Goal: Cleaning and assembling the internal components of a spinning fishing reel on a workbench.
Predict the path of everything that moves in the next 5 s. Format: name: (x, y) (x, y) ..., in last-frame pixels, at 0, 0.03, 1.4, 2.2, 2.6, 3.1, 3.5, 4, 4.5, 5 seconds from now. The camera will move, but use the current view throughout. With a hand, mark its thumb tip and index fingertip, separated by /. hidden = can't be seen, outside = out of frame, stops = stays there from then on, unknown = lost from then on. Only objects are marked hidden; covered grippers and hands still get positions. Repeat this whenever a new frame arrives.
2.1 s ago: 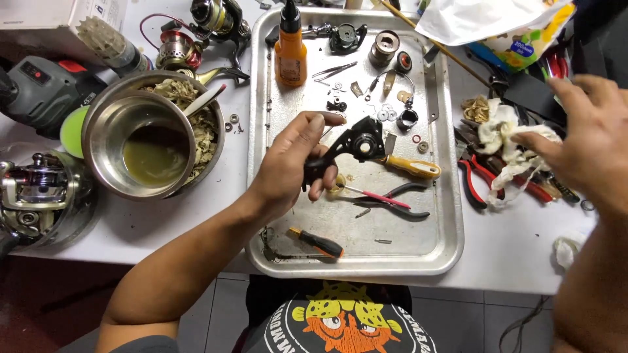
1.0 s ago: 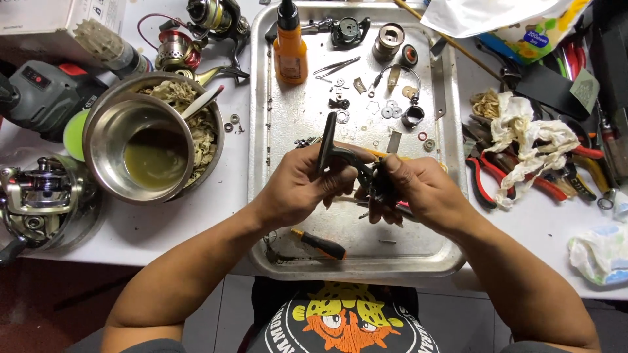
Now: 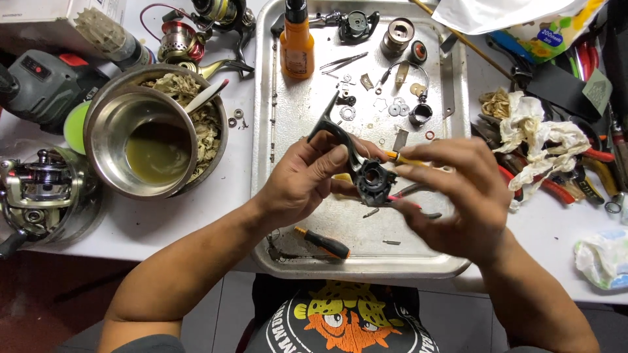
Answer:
black reel body frame with foot: (359, 165) (360, 167) (361, 180) (362, 183) (364, 190) (363, 195) (370, 200) (368, 194) (371, 206) (372, 201)
left hand: (345, 150)/(369, 153) (346, 153)/(371, 156) (353, 175)/(373, 178) (354, 176)/(378, 175) (351, 179)/(371, 179) (354, 193)/(377, 191) (363, 196)/(381, 192) (359, 177)/(378, 179) (365, 195)/(386, 197) (366, 194)/(381, 193)
right hand: (389, 197)/(397, 170) (383, 207)/(395, 173) (381, 231)/(372, 219) (375, 227)/(373, 212) (424, 199)/(422, 186) (402, 214)/(397, 224) (398, 231)/(395, 225) (398, 228)/(408, 211) (402, 231)/(404, 218) (388, 250)/(397, 212)

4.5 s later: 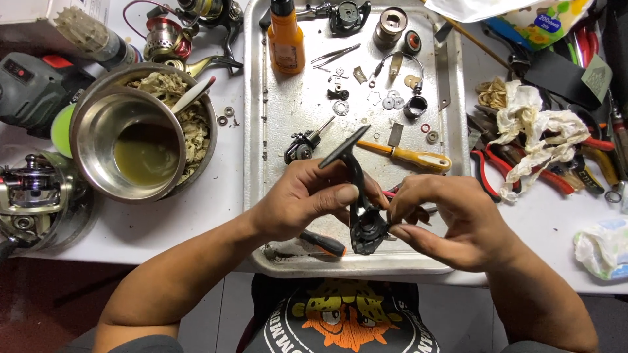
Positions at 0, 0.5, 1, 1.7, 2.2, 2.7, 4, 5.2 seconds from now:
black reel body frame with foot: (362, 204) (364, 199) (363, 198) (362, 199) (301, 145) (305, 144) (305, 132) (327, 169)
pink-handled small brush: (390, 192) (390, 192) (390, 192) (390, 192) (390, 192) (372, 189) (350, 177) (370, 164)
left hand: (355, 193)/(378, 194) (356, 192)/(373, 190) (356, 189)/(373, 191) (352, 185)/(372, 187) (289, 131)/(314, 135) (291, 124)/(316, 126) (288, 110)/(309, 119) (320, 148)/(341, 152)
right hand: (395, 229)/(397, 216) (381, 248)/(391, 209) (382, 240)/(392, 215) (388, 236)/(398, 211) (393, 174)/(382, 152) (376, 191)/(381, 185) (359, 182)/(353, 171) (407, 173)/(402, 161)

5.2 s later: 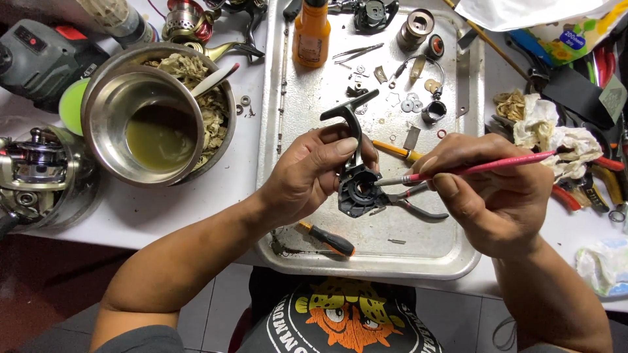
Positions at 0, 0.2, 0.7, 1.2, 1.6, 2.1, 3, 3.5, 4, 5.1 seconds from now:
black reel body frame with foot: (357, 169) (358, 168) (358, 169) (362, 158) (368, 162) (376, 170) (383, 182) (368, 179) (374, 192) (374, 177)
pink-handled small brush: (469, 169) (459, 170) (462, 177) (437, 226) (432, 233) (460, 216) (455, 215) (470, 204) (467, 193) (429, 241)
left hand: (353, 147)/(372, 152) (354, 147)/(373, 152) (353, 145)/(371, 153) (350, 136)/(366, 144) (355, 144)/(367, 143) (373, 170)/(376, 160) (386, 194)/(389, 178) (360, 164)/(383, 159) (366, 178)/(397, 170) (374, 157)/(390, 155)
right hand: (440, 179)/(436, 166) (435, 181)/(429, 167) (433, 188)/(425, 176) (409, 211)/(412, 202) (403, 217)/(415, 206) (418, 201)/(434, 197) (414, 193)/(437, 206) (427, 208)/(431, 198) (438, 207)/(421, 196) (412, 232)/(409, 231)

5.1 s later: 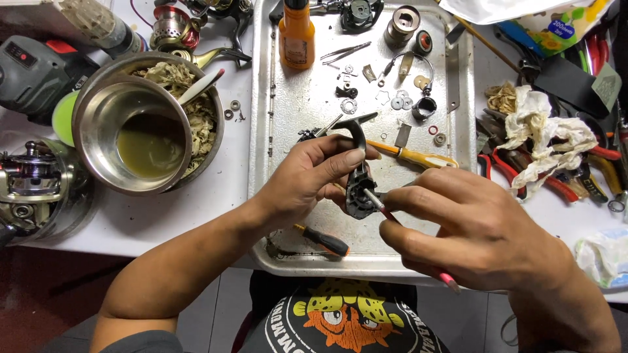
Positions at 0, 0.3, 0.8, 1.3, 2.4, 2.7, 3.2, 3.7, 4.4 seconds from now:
black reel body frame with foot: (360, 176) (360, 180) (364, 180) (361, 180) (359, 185) (359, 183) (358, 183) (358, 185) (320, 141)
pink-handled small brush: (410, 238) (430, 246) (417, 232) (451, 194) (448, 235) (457, 217) (457, 182) (444, 184) (371, 166)
left hand: (358, 156)/(376, 154) (358, 160)/(379, 156) (365, 174)/(375, 159) (357, 164)/(375, 157) (355, 167)/(375, 162) (355, 163)/(375, 160) (356, 161)/(374, 159) (356, 161)/(380, 163) (307, 114)/(323, 111)
right hand: (393, 230)/(392, 229) (411, 245)/(398, 232) (386, 230)/(390, 210) (408, 195)/(420, 188) (409, 234)/(400, 222) (413, 215)/(406, 207) (416, 190)/(411, 183) (411, 190)/(409, 182) (352, 178)/(356, 168)

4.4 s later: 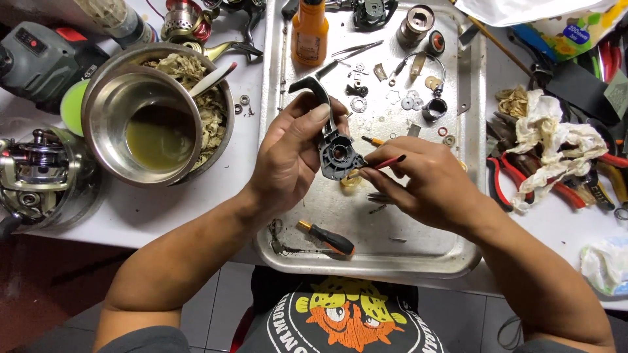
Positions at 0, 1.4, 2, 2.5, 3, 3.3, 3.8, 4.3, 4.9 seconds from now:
black reel body frame with foot: (334, 137) (359, 160) (359, 161) (354, 166) (360, 170) (366, 174) (358, 168) (362, 170) (343, 138)
pink-handled small brush: (383, 165) (453, 189) (452, 215) (436, 224) (437, 233) (448, 208) (478, 169) (473, 184) (559, 155)
left hand: (322, 110)/(338, 108) (358, 147)/(368, 130) (358, 141)/(373, 134) (354, 141)/(376, 142) (361, 155)/(376, 143) (367, 171)/(376, 148) (349, 153)/(370, 140) (352, 154)/(371, 145) (331, 126)/(344, 118)
right hand: (363, 176)/(368, 167) (420, 189)/(412, 179) (418, 209)/(408, 197) (416, 220)/(396, 210) (403, 225)/(403, 210) (403, 208)/(418, 199) (447, 179)/(441, 177) (437, 188)/(428, 181) (547, 156)/(508, 151)

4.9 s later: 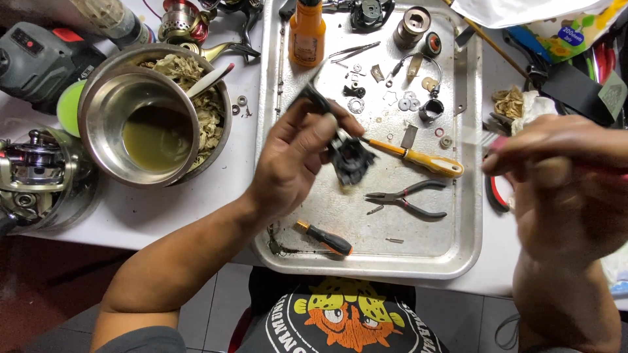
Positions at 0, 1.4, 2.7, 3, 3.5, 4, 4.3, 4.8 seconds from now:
black reel body frame with foot: (339, 139) (325, 132) (383, 181) (403, 122) (409, 112) (405, 117) (402, 117) (399, 144)
pink-handled small brush: (549, 157) (386, 183) (379, 227) stops
black reel gear housing with metal shaft: (323, 140) (323, 140) (323, 140) (323, 140) (323, 140) (323, 140) (332, 144) (347, 151)
left hand: (328, 128)/(340, 120) (309, 109)/(334, 101) (374, 168)/(401, 156) (350, 144)/(337, 87) (338, 158)/(333, 98) (319, 145)/(326, 96) (338, 148)/(335, 110) (349, 130)/(358, 122)
right hand: (539, 157)/(502, 152) (388, 187)/(387, 176) (410, 177)/(406, 186) (452, 145)/(437, 140) (457, 134)/(446, 121) (453, 137)/(443, 123) (453, 138)/(443, 122) (454, 140)/(438, 124)

